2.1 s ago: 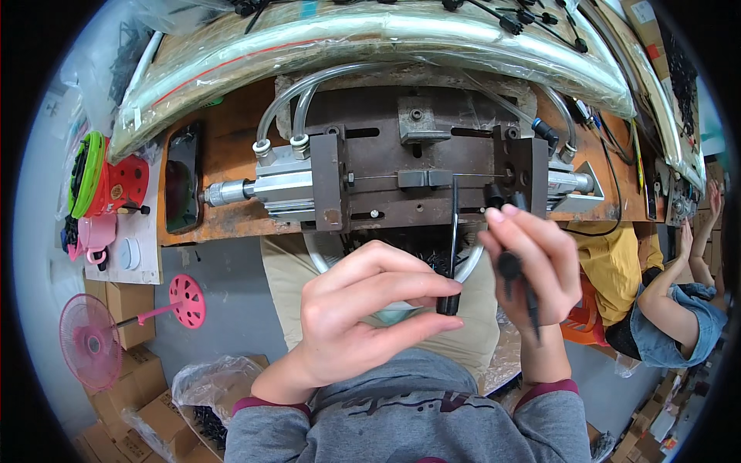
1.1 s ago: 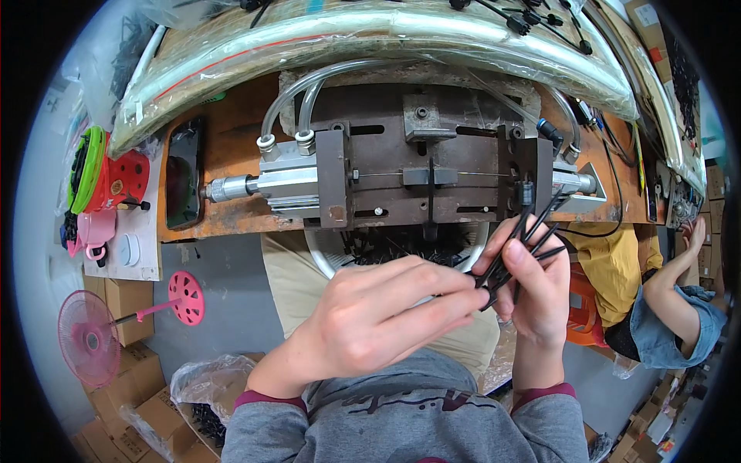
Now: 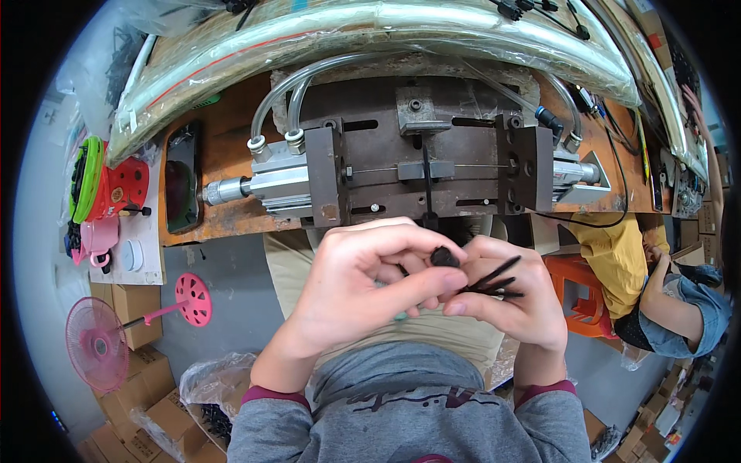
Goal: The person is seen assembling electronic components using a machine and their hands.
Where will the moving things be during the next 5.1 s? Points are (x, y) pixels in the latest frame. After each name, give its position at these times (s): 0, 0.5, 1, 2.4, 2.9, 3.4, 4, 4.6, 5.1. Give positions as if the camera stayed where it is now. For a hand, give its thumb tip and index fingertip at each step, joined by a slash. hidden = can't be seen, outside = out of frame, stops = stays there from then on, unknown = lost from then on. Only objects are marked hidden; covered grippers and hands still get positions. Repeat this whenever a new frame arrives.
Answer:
bunch of black plastic stems: (491, 282) (525, 244) (522, 259) (507, 254) (514, 245) (539, 235) (417, 164) (424, 159) (426, 160)
black plastic stem with cap: (443, 258) (416, 179) (426, 164) hidden hidden hidden hidden hidden hidden
left hand: (438, 283)/(452, 247) (411, 262)/(424, 225) (424, 238)/(429, 214) (446, 288)/(457, 258) (430, 250)/(433, 219) (441, 250)/(442, 215) (425, 254)/(429, 230) (426, 238)/(429, 219) (421, 238)/(425, 218)
right hand: (448, 302)/(458, 294) (513, 236)/(503, 224) (513, 249)/(512, 251) (488, 255)/(491, 247) (507, 253)/(511, 219) (532, 233)/(532, 222) outside outside outside

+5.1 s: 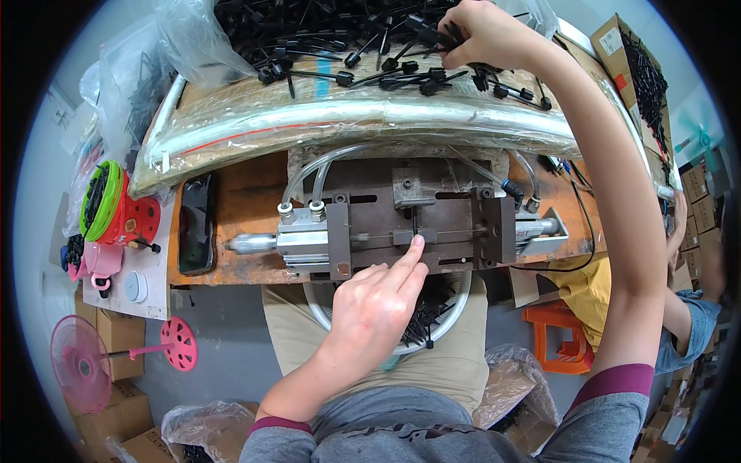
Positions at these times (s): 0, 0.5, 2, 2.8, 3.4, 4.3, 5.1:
bunch of black plastic stems: (440, 35) (517, 10) (509, 296) (477, 312) (493, 309) (476, 312) (501, 315)
black plastic stem with cap: hidden hidden hidden (418, 246) (415, 228) hidden hidden
black plastic stem with cap: hidden hidden hidden hidden hidden (448, 330) (415, 228)
left hand: (411, 291)/(414, 275) (432, 344)/(432, 314) (420, 297)/(423, 268) (419, 315)/(422, 282) (421, 291)/(420, 273) (439, 361)/(442, 323) (424, 291)/(417, 275)
right hand: (452, 62)/(464, 47) (498, 8)/(501, 14) (508, 275)/(503, 276) (482, 291)/(473, 296) (508, 283)/(492, 293) (484, 282)/(462, 288) (506, 295)/(501, 301)

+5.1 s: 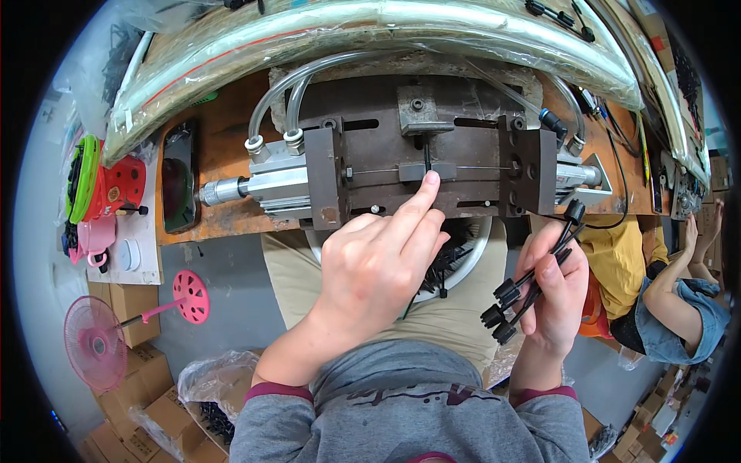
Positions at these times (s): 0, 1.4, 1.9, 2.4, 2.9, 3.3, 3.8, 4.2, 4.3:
bunch of black plastic stems: (530, 280) (537, 258) (561, 231) (548, 247) (531, 254) (585, 253) (576, 251) (491, 212) (483, 200)
black plastic stem with cap: hidden hidden (476, 292) (429, 160) (428, 188) hidden hidden hidden hidden
black plastic stem with cap: hidden hidden hidden hidden hidden (455, 246) (427, 161) stops
left hand: (437, 239)/(429, 220) (430, 244)/(431, 223) (444, 340)/(460, 314) (433, 241)/(431, 218) (467, 310)/(477, 264) (444, 301)/(444, 274) (434, 238)/(433, 217) (430, 238)/(430, 216) (430, 245)/(430, 224)
right hand: (539, 257)/(531, 262) (542, 246)/(536, 238) (570, 227)/(558, 217) (570, 236)/(564, 221) (553, 228)/(532, 232) (564, 237)/(556, 208) (621, 301)/(579, 194) (473, 263)/(489, 238) (470, 252)/(485, 229)

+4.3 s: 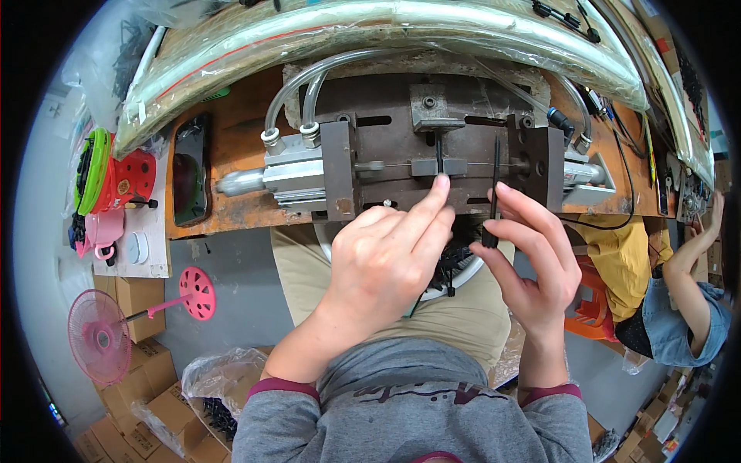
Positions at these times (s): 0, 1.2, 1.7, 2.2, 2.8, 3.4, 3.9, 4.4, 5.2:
bunch of black plastic stems: hidden outside outside outside (516, 254) (572, 278) (512, 297) (550, 272) (542, 246)
black plastic stem with cap: hidden hidden hidden hidden (440, 232) (441, 158) (440, 184) hidden hidden
black plastic stem with cap: hidden hidden hidden hidden hidden hidden (494, 299) (455, 205) (440, 183)
left hand: (441, 241)/(441, 220) (442, 342)/(445, 309) (444, 350)/(445, 317) (439, 333)/(445, 298) (438, 298)/(441, 261) (450, 236)/(445, 212) (484, 320)/(494, 279) (452, 271)/(455, 240) (462, 268)/(460, 231)
right hand: (480, 248)/(494, 225) outside outside outside (504, 221)/(507, 200) (521, 252)/(545, 243) (482, 277)/(491, 251) (523, 253)/(513, 229) (543, 226)/(519, 243)

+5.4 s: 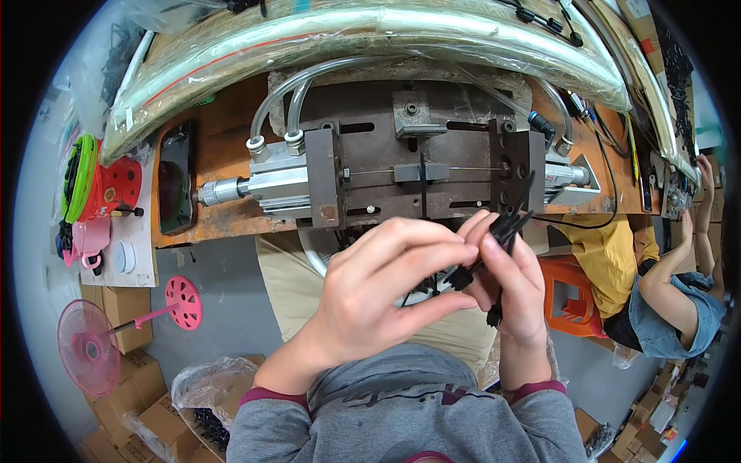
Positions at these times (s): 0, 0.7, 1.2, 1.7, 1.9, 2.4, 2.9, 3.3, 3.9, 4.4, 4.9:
bunch of black plastic stems: (500, 245) (519, 252) (501, 262) (472, 251) (472, 267) (497, 268) (487, 280) (504, 276) (528, 292) (475, 221) (421, 161)
bunch of black plastic stems: hidden hidden hidden hidden hidden hidden hidden hidden (539, 16) (539, 16) (516, 7)
black plastic stem with cap: (477, 264) (427, 202) (423, 165) (423, 189) hidden hidden hidden hidden hidden hidden hidden
black plastic stem with cap: hidden hidden hidden hidden (466, 227) (423, 165) (423, 186) hidden hidden hidden hidden
left hand: (465, 301)/(464, 246) (416, 275)/(426, 237) (429, 241)/(429, 216) (461, 308)/(468, 276) (450, 297)/(449, 269) (428, 241)/(426, 219) (462, 305)/(477, 282) (423, 263)/(428, 238) (438, 261)/(442, 224) (431, 280)/(447, 258) (416, 239)/(423, 220)
right hand: (484, 241)/(467, 255) (522, 228)/(497, 250) (515, 227)/(488, 258) (479, 219)/(454, 253) (491, 211)/(458, 249) (512, 231)/(479, 270) (513, 236)/(454, 250) (554, 237)/(509, 243) (583, 234)/(541, 258) (579, 65)/(567, 51) (542, 25)/(530, 9)

